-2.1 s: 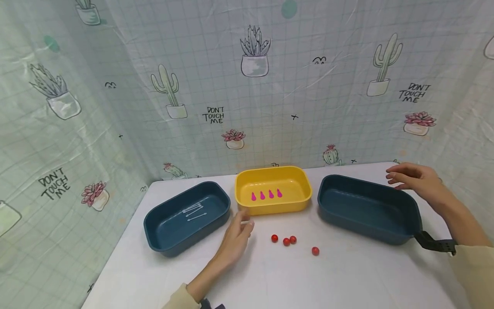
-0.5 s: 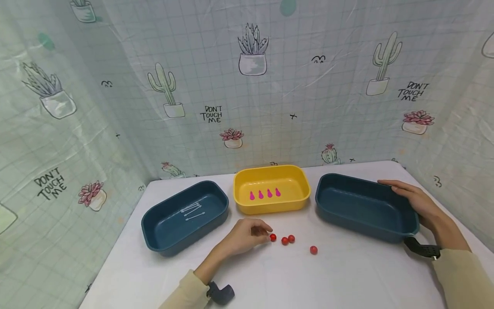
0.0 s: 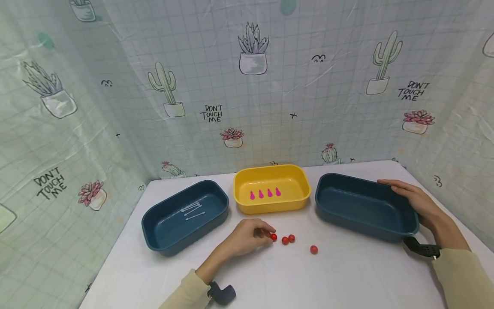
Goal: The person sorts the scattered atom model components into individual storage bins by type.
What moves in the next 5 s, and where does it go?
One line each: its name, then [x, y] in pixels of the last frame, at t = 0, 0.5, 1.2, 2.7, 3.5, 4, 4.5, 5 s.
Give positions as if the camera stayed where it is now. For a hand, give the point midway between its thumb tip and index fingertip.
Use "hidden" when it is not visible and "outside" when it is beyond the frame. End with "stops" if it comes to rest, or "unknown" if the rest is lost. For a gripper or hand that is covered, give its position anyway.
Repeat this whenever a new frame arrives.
small red atom ball: [274, 237] [274, 237] [272, 235] [272, 223] [280, 213] [288, 205] [303, 200] [317, 196]
left hand: [272, 238] [273, 238] [272, 238] [273, 224] [280, 214] [289, 205] [303, 200] [318, 197]

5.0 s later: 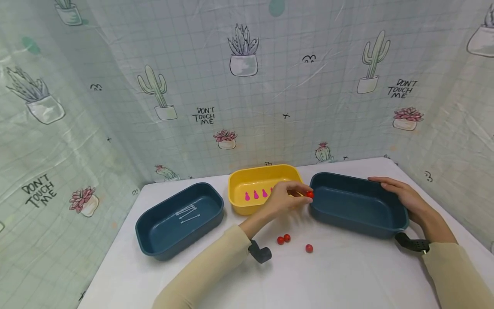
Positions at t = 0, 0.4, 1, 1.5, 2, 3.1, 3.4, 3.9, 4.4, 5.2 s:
small red atom ball: [310, 195] [320, 190] [345, 187] [355, 190] [357, 195] [353, 206] [354, 207] stops
left hand: [312, 196] [321, 191] [346, 187] [357, 191] [358, 196] [354, 208] [355, 207] [357, 203] [356, 194] [331, 189]

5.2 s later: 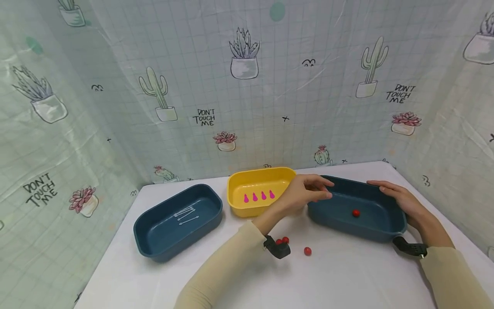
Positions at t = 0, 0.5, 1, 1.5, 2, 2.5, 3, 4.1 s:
left hand: [330, 191] [302, 202] [286, 215] [280, 227] [278, 232] stops

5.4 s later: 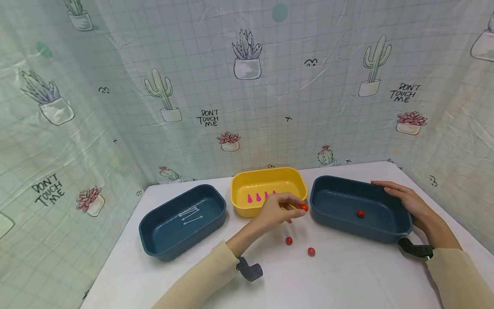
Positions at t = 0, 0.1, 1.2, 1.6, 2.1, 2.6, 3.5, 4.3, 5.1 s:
small red atom ball: [304, 208] [306, 206] [326, 193] [334, 190] [344, 191] [355, 195] [358, 199] [355, 206] [355, 208]
left hand: [304, 208] [305, 207] [327, 194] [336, 192] [345, 193] [356, 196] [358, 201] stops

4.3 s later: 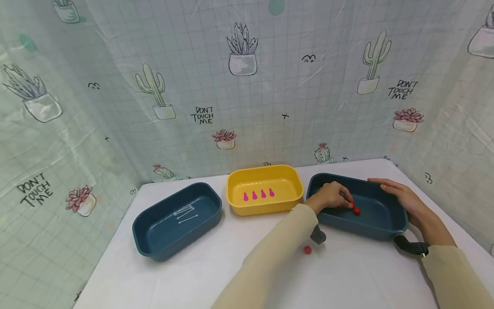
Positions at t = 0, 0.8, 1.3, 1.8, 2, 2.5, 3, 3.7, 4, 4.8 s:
left hand: [352, 205] [354, 202] [353, 199] [347, 198] [344, 200] [328, 201] [305, 208] [288, 221] [286, 226] [286, 233]

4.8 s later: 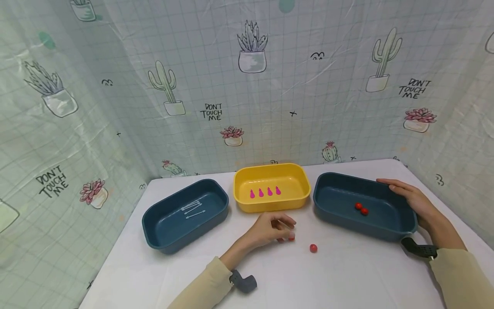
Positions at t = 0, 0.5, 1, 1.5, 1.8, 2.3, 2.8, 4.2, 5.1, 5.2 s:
small red atom ball: [292, 238] [291, 236] [290, 236] [291, 235] [293, 234] [293, 230] [295, 220] [334, 178] [352, 178] [354, 179]
left hand: [293, 231] [294, 236] [293, 239] [293, 238] [293, 236] [293, 231] [296, 221] [334, 180] [354, 181] [356, 181]

